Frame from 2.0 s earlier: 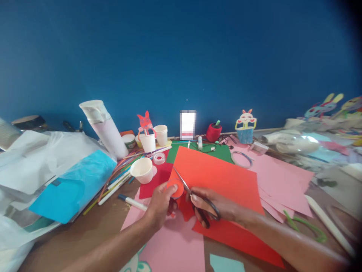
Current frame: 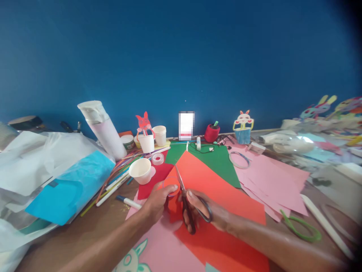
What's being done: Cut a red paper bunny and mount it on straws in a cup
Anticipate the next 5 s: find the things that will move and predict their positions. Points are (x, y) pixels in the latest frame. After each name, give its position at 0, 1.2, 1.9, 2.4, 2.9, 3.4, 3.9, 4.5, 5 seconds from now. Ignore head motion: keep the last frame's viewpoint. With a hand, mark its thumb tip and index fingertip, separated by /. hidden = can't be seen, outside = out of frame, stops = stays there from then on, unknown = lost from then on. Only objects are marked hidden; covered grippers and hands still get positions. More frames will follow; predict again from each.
right hand: (188, 191)/(181, 205) (188, 194)/(186, 207) (187, 196)/(187, 206) stops

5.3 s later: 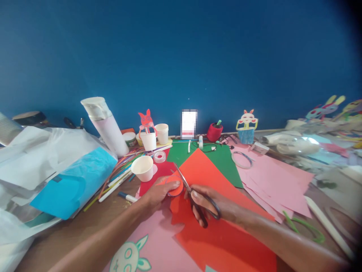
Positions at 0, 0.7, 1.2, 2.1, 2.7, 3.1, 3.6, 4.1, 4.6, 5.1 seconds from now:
red paper sheet: (222, 212) (218, 214) (217, 215) (217, 221) (217, 218) (217, 217) (219, 217) (219, 218) (217, 216) (214, 217)
black-handled scissors: (191, 193) (193, 187) (194, 182) (193, 185) (194, 183) (194, 183) (199, 178) (200, 178) (197, 180) (195, 182)
light blue paper scrap: (210, 269) (210, 269) (210, 269) outside outside outside (164, 165) (168, 164) (167, 162) (166, 166)
left hand: (181, 183)/(184, 188) (179, 179)/(183, 188) (197, 269)/(186, 268) outside/(216, 265) outside/(215, 268) outside (165, 171)/(162, 175) (164, 169)/(161, 170) (163, 169)/(166, 167) (174, 174)/(173, 186)
right hand: (191, 191)/(192, 202) (194, 183)/(195, 195) (197, 180)/(191, 190) (194, 182)/(192, 191) (196, 181)/(193, 190) (196, 181)/(191, 190) (200, 175)/(195, 184) (202, 175)/(194, 180) (199, 179)/(194, 186) (196, 183)/(195, 191)

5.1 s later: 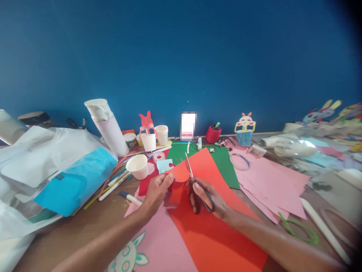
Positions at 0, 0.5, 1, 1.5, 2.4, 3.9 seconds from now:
black-handled scissors: (193, 182) (187, 188) stops
left hand: (173, 174)/(171, 186) (178, 179)/(181, 192) (178, 180)/(180, 188) (177, 181)/(180, 189) (177, 182)/(178, 188) (177, 184)/(180, 185)
right hand: (193, 183)/(192, 191) (188, 190)/(188, 198) (189, 189)/(186, 197) (188, 188)/(189, 198) stops

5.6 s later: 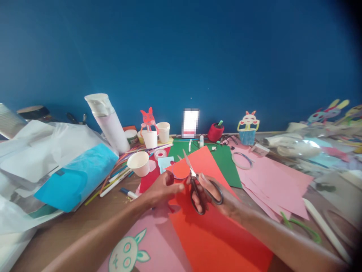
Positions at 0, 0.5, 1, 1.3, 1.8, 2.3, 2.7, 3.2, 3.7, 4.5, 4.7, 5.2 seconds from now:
red paper sheet: (209, 217) (197, 218) (185, 215) (183, 217) (184, 220) (187, 220) stops
black-handled scissors: (195, 179) (194, 179) (195, 176) (193, 179) (188, 186) (188, 188) (187, 190) (188, 186) stops
left hand: (186, 186)/(187, 178) (177, 185)/(185, 173) (173, 178)/(180, 172) (171, 180)/(180, 172) (172, 176)/(170, 172) (174, 172)/(169, 175) (174, 175)/(169, 177) (174, 177)/(167, 178) (177, 179)/(172, 181) stops
right hand: (200, 174)/(186, 184) (201, 171)/(187, 183) (202, 170)/(188, 180) (199, 173)/(186, 183) (188, 187)/(184, 195) (187, 191)/(184, 196) (187, 190)/(182, 197) (190, 186)/(181, 192) (190, 187)/(185, 195) (189, 186)/(184, 193) stops

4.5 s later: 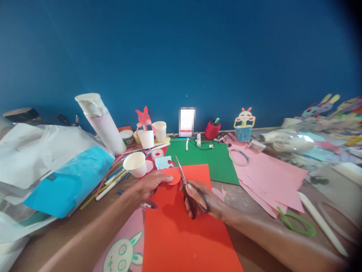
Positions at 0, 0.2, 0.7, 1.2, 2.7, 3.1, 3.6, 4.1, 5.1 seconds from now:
left hand: (173, 178)/(169, 181) (173, 178)/(169, 181) (173, 178)/(169, 180) (173, 179)/(171, 182) (177, 179)/(175, 185) (175, 178)/(174, 186) (175, 178)/(175, 184) stops
right hand: (187, 186)/(182, 192) (187, 186)/(182, 192) (187, 186)/(183, 192) (187, 186)/(183, 193) (185, 185)/(189, 195) (185, 185)/(189, 195) (186, 185)/(191, 194) (187, 186)/(192, 194) (189, 185)/(189, 191)

